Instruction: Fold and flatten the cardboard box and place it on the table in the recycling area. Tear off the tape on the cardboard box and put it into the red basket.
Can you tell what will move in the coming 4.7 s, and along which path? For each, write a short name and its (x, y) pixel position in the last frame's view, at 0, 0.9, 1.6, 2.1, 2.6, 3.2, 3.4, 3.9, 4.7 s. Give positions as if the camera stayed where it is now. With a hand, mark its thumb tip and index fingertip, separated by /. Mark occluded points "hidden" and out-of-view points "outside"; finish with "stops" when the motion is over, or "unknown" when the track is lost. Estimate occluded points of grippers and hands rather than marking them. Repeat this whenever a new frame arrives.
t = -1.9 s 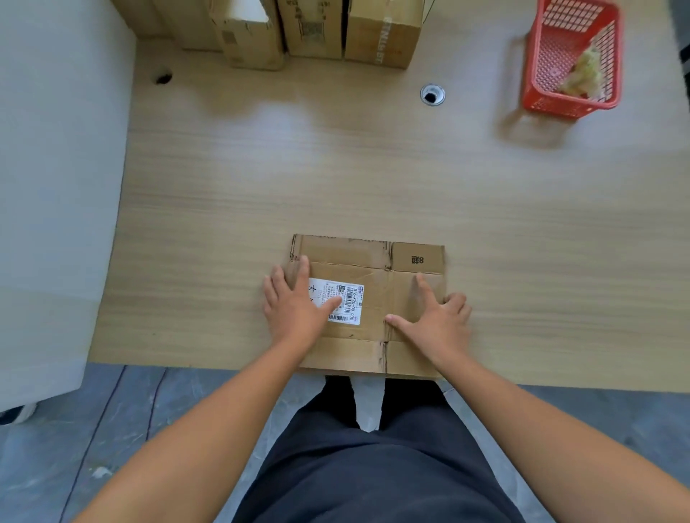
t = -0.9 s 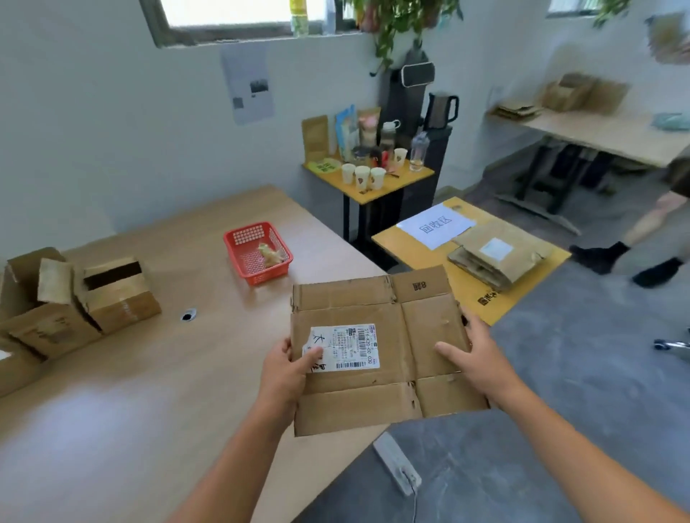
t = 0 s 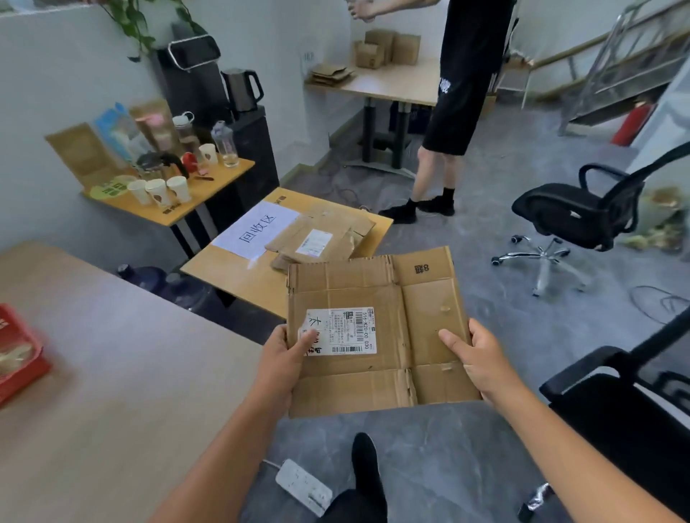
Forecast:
flattened cardboard box with white label: (379, 332) (339, 235) (321, 248) (322, 248) (310, 246) (310, 246) (310, 246) hidden hidden
left hand: (313, 330)/(308, 330) (305, 240)/(299, 243) (315, 249)/(292, 256) (319, 250)/(292, 252) (319, 248)/(301, 257) (324, 374)/(299, 402) (309, 459)/(272, 502) outside unknown
right hand: (441, 332)/(440, 326) (368, 202)/(365, 199) (340, 223)/(336, 209) (334, 225)/(334, 211) (333, 218)/(314, 215) (328, 326)/(290, 333) (310, 406)/(264, 417) outside outside

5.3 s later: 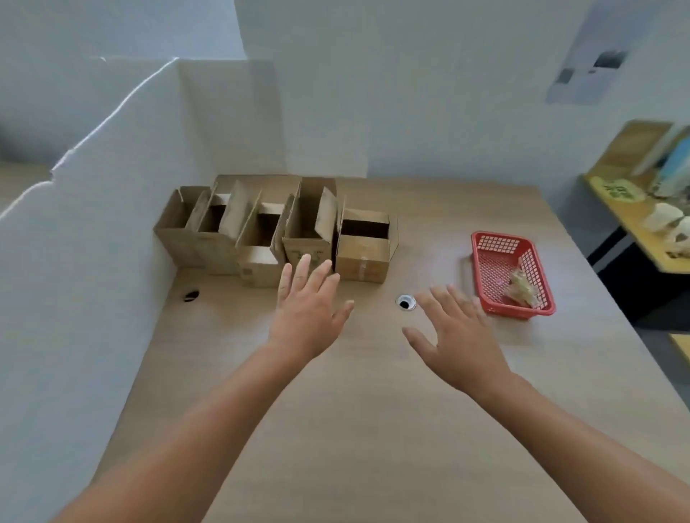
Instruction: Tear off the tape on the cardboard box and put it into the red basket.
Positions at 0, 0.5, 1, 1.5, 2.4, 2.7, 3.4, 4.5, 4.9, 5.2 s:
small cardboard box with red print: (364, 246) (364, 246) (376, 267) (372, 415) (394, 427) (399, 453) (401, 480) (409, 492) (432, 494) (435, 507)
left hand: (351, 298)/(336, 269) (347, 234)/(332, 226) (356, 262)/(346, 252) (322, 444)/(327, 420) (341, 396)/(359, 388) (343, 427)/(354, 429) (389, 469)/(382, 451) (406, 428)/(404, 432) (392, 446)/(401, 443) (387, 471)/(393, 469)
right hand: (409, 326)/(416, 292) (388, 238)/(404, 229) (406, 262)/(408, 260) (406, 466)/(412, 428) (470, 404)/(438, 417) (455, 430)/(447, 437) (443, 473)/(434, 433) (422, 489)/(425, 420) (434, 479)/(419, 426) outside/(418, 439)

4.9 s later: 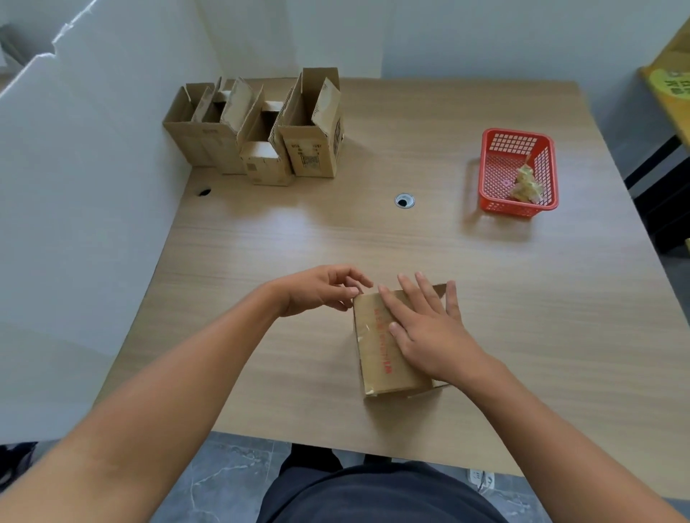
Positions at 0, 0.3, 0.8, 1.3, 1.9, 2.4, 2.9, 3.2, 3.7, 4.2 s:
small cardboard box with red print: (397, 343) (393, 350) (385, 351) (387, 348) (381, 347) (377, 347) (364, 345) (362, 343) stops
left hand: (358, 293)/(367, 292) (352, 312)/(357, 311) (336, 309)/(341, 314) (343, 322)/(332, 309) (329, 323)/(337, 311) (338, 307)/(334, 308) (317, 321)/(310, 325) (333, 321)/(333, 287) (314, 325)/(324, 316) (319, 322)/(317, 304)
right hand: (390, 317)/(382, 277) (371, 341)/(379, 286) (370, 343)/(374, 287) (378, 327)/(371, 285) (367, 318)/(367, 280) (366, 328)/(365, 287) (355, 320)/(356, 281) (354, 332)/(357, 283) (351, 331)/(358, 283) (348, 332)/(355, 283)

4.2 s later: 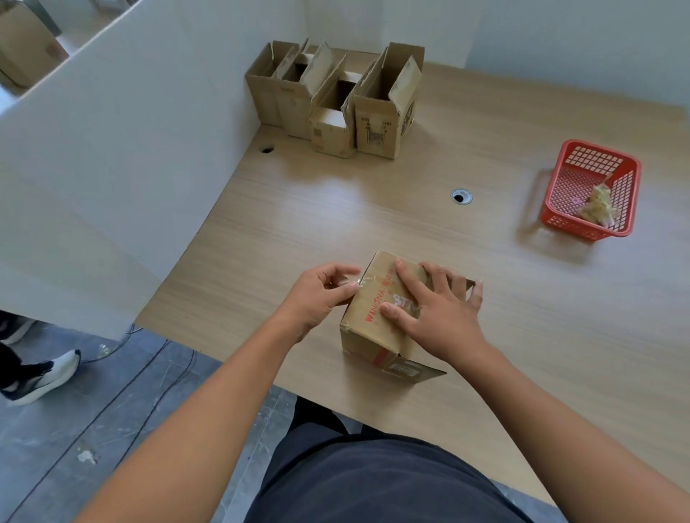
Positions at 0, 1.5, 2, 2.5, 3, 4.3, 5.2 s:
left hand: (358, 288)/(360, 270) (345, 292)/(355, 286) (335, 294)/(338, 303) (337, 291)/(342, 289) (326, 300)/(332, 303) (328, 316)/(330, 332) (330, 315)/(338, 312)
right hand: (386, 302)/(402, 259) (381, 301)/(397, 260) (383, 295)/(401, 255) (379, 297)/(396, 259) (384, 294)/(391, 261) (380, 297)/(386, 263) (379, 296)/(385, 262)

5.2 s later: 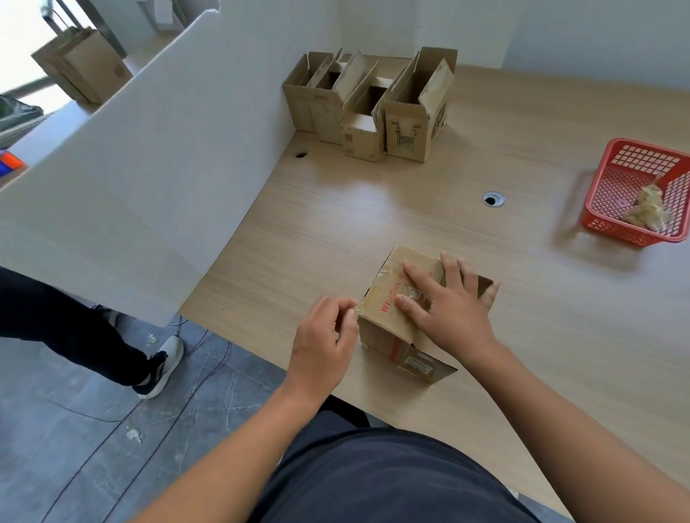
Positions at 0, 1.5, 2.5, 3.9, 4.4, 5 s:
small cardboard box with red print: (412, 316) (401, 304) (393, 300) stops
left hand: (350, 309)/(359, 307) (362, 273)/(365, 267) (371, 281)/(383, 258) (371, 274)/(381, 268) (371, 271)/(372, 274) (373, 286)/(365, 274)
right hand: (400, 294)/(408, 261) (384, 294)/(401, 256) (371, 294)/(396, 259) (362, 298)/(400, 260) (362, 299)/(394, 258) (362, 306)/(397, 259)

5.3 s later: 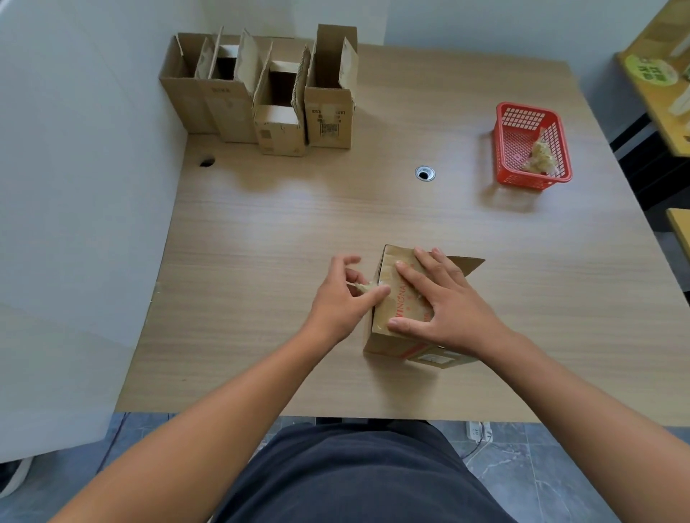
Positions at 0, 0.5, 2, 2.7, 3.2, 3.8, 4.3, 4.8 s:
small cardboard box with red print: (414, 306) (407, 308) (400, 312) (471, 300) (487, 320) (474, 324) (458, 326) (457, 328)
left hand: (386, 288)/(364, 261) (351, 278)/(363, 284) (372, 285)/(374, 283) (443, 270)/(455, 272) (510, 323)/(517, 320) (499, 309)/(502, 311) (477, 321)/(483, 310) (470, 332)/(470, 328)
right hand: (391, 320)/(398, 259) (380, 316)/(397, 257) (378, 327)/(381, 261) (476, 294)/(481, 254) (531, 336)/(525, 293) (516, 348)/(507, 290) (496, 342)/(493, 285) (489, 340)/(490, 286)

